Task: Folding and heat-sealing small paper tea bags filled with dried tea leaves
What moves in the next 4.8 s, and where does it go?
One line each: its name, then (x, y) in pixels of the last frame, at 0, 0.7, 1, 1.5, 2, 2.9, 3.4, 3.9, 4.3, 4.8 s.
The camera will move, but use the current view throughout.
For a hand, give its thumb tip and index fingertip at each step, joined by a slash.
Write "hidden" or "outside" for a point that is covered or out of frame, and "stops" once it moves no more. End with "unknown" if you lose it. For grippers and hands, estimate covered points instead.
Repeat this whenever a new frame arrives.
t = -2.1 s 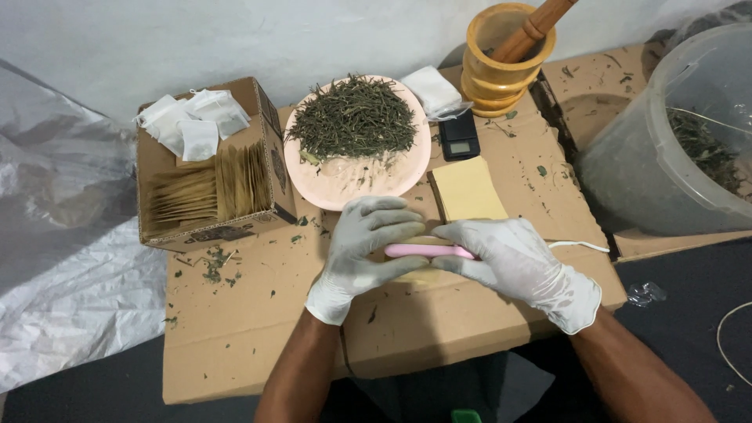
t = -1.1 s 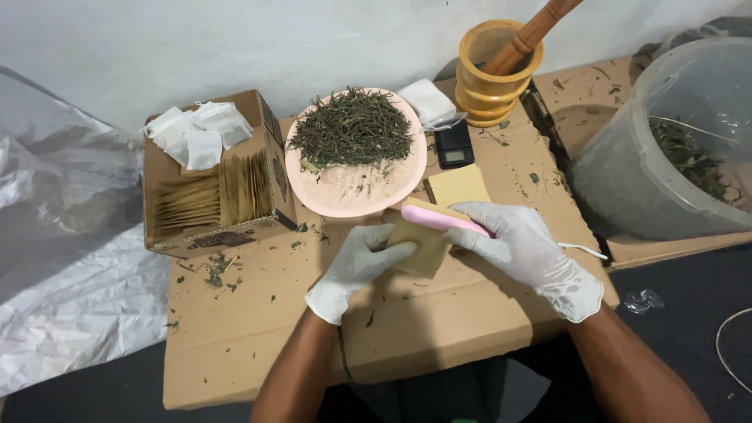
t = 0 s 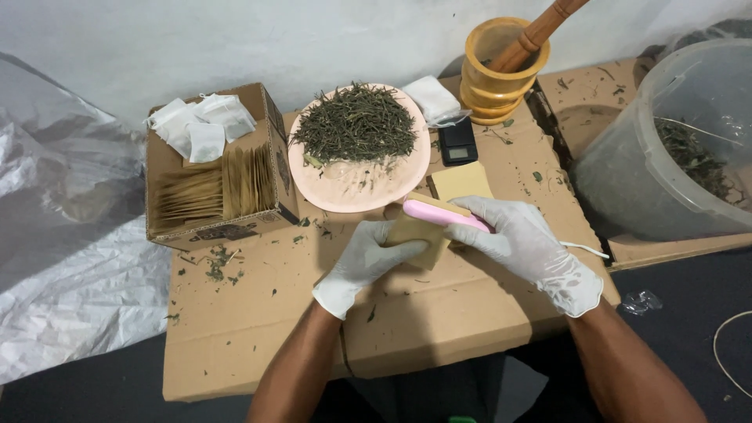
brown paper pouch: (422, 237) (417, 250) (417, 253) (417, 255) (416, 254) (417, 252) (417, 251) (418, 245) stops
left hand: (428, 251)/(425, 252) (433, 252)/(432, 246) (430, 247)/(430, 242) (434, 247)/(428, 248) (433, 244)/(426, 247) (431, 236)/(422, 251) (425, 236)/(418, 252) (406, 229)/(414, 227) (429, 247)/(429, 239) (431, 243)/(426, 240)
right hand: (447, 234)/(449, 207) (438, 241)/(432, 215) (437, 241)/(431, 215) (435, 241)/(430, 216) (436, 240)/(431, 214) (437, 239)/(430, 215) (439, 239)/(432, 214) stops

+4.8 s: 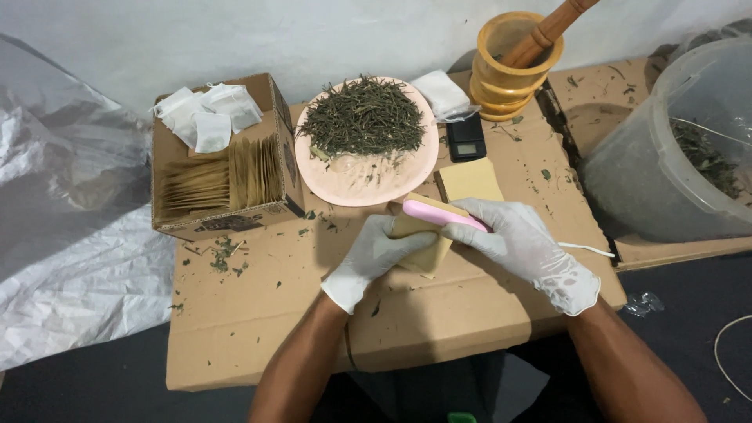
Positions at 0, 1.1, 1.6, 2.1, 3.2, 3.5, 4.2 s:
pink mini hair straightener: (451, 219) (485, 193) (542, 173) (533, 187) stops
brown paper pouch: (425, 240) (423, 228) (411, 220) (191, 155) (238, 148) (244, 152) hidden
left hand: (437, 240)/(431, 237) (428, 238)/(426, 237) (404, 223)/(408, 226) (184, 161)/(189, 155) (233, 163)/(223, 141) (254, 152)/(209, 111) (279, 152)/(224, 116)
right hand: (445, 232)/(444, 210) (486, 212)/(484, 178) (534, 192)/(559, 165) (525, 205)/(553, 192) (522, 205)/(550, 187) (523, 206)/(550, 193) (522, 207)/(543, 172)

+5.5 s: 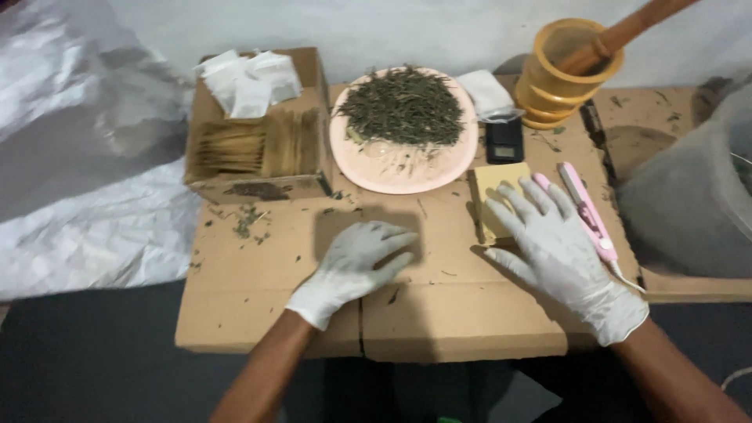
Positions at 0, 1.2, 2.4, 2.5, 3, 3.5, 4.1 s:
white tea bag: (250, 99) (250, 99) (268, 95) (269, 96) hidden hidden (350, 155)
left hand: (406, 262)/(410, 240) (386, 239)/(383, 233) (268, 111)/(251, 103) (272, 112)/(254, 102) (271, 110)/(258, 102) (244, 77)/(243, 84) (352, 177)/(355, 147)
right hand: (487, 260)/(488, 204) (420, 241)/(415, 228) (420, 239)/(414, 224) (420, 239)/(414, 224) (420, 241)/(415, 226) (422, 241)/(416, 226) (430, 230)/(426, 218)

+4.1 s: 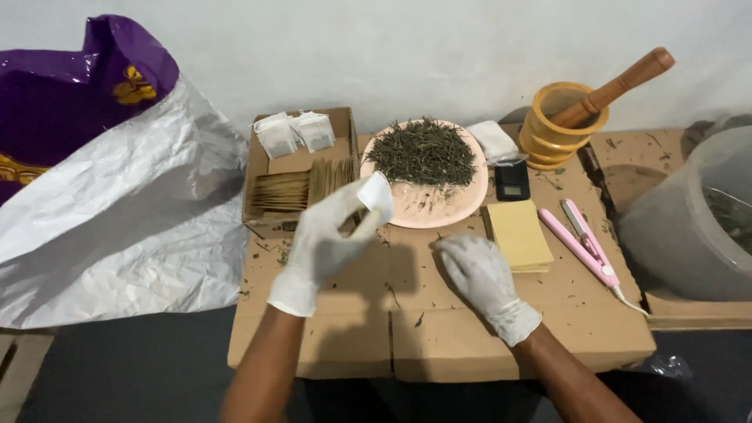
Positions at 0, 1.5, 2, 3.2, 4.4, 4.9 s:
white tea bag: (376, 196) (430, 262) (435, 267) (445, 281) (442, 283) (422, 259)
left hand: (378, 213)/(378, 189) (431, 274)/(430, 260) (437, 264)/(432, 240) (423, 268)/(420, 265) (441, 283)/(428, 244) (420, 265)/(416, 247)
right hand: (441, 256)/(437, 246) (430, 251)/(422, 207) (433, 257)/(427, 209) (441, 266)/(429, 221) (438, 272)/(433, 218) (499, 238)/(505, 196)

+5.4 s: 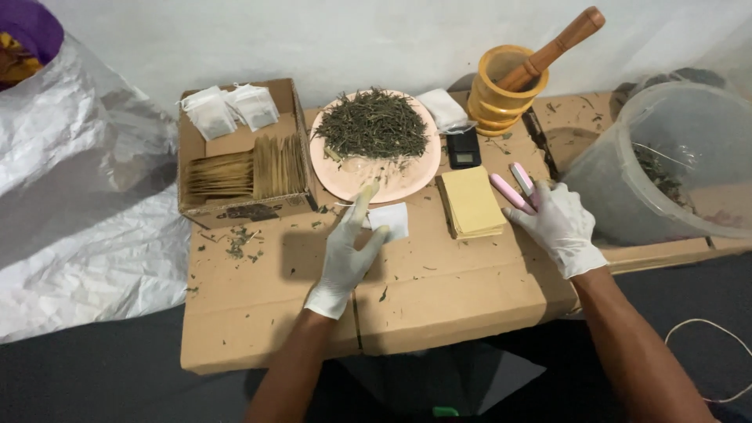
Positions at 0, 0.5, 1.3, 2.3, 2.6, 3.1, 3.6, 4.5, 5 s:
pink mini hair straightener: (521, 193) (524, 201) (440, 239) (431, 243) (426, 246) (422, 250) (424, 237) stops
white tea bag: (389, 222) (397, 232) (419, 245) (417, 258) (414, 255) (408, 252) stops
left hand: (389, 229)/(372, 189) (394, 244)/(381, 199) (419, 251)/(411, 211) (421, 257)/(413, 217) (418, 260)/(408, 221) (411, 264)/(401, 233) (409, 256)/(386, 205) (402, 247)/(402, 246) (402, 245)/(402, 247)
right hand: (506, 213)/(536, 201) (532, 224)/(530, 191) (445, 256)/(438, 227) (434, 255)/(427, 235) (433, 257)/(426, 238) (431, 261)/(422, 241) (429, 253)/(420, 230) (422, 247)/(416, 227) (422, 249)/(415, 230)

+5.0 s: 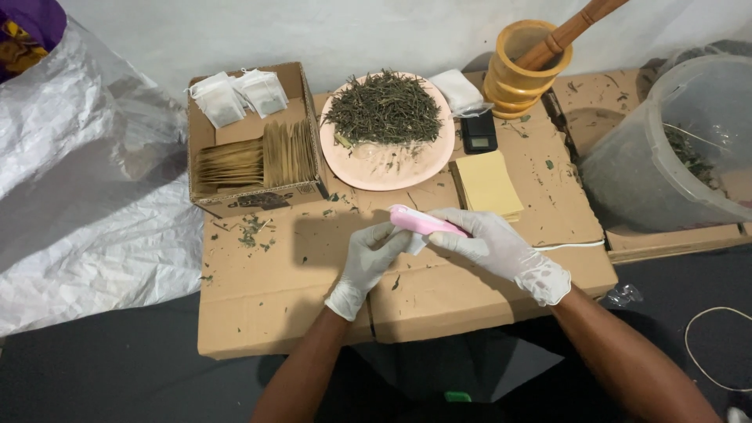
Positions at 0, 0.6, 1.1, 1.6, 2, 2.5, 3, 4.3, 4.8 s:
pink mini hair straightener: (430, 223) (428, 224) (428, 224) (428, 222) (426, 223) (424, 223) (423, 227) (426, 218) (426, 202)
white tea bag: (412, 241) (414, 243) (415, 244) (416, 243) (416, 244) (417, 244) (418, 245) (414, 238) (413, 216)
left hand: (410, 236)/(410, 239) (415, 240)/(413, 240) (416, 239)/(413, 243) (417, 239)/(410, 245) (417, 239)/(413, 238) (415, 241)/(413, 234) (421, 238)/(417, 231) (416, 235)/(414, 226) (422, 215)/(412, 218)
right hand: (430, 241)/(423, 221) (430, 241)/(423, 219) (430, 241)/(422, 218) (431, 238)/(423, 216) (430, 238)/(422, 216) (431, 240)/(421, 217) (431, 242)/(425, 219) (426, 236)/(421, 214) (431, 214)/(424, 202)

